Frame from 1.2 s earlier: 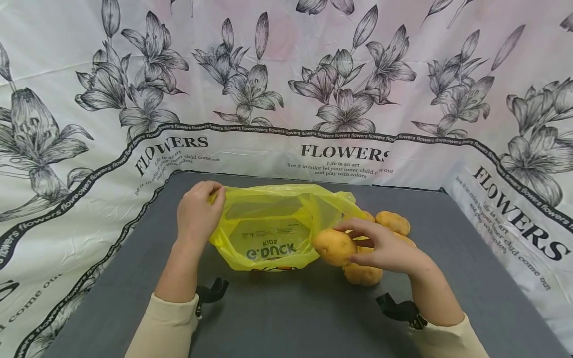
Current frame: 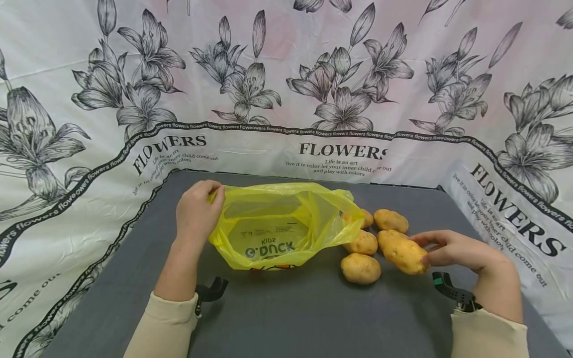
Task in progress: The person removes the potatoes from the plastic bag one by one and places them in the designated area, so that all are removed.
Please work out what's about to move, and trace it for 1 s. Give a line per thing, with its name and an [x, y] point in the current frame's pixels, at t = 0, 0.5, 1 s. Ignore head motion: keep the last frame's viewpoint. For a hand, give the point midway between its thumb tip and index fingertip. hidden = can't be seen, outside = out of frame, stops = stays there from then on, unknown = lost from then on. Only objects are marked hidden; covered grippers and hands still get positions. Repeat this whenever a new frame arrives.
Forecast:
yellow potato: [406, 256] [407, 267] [402, 270]

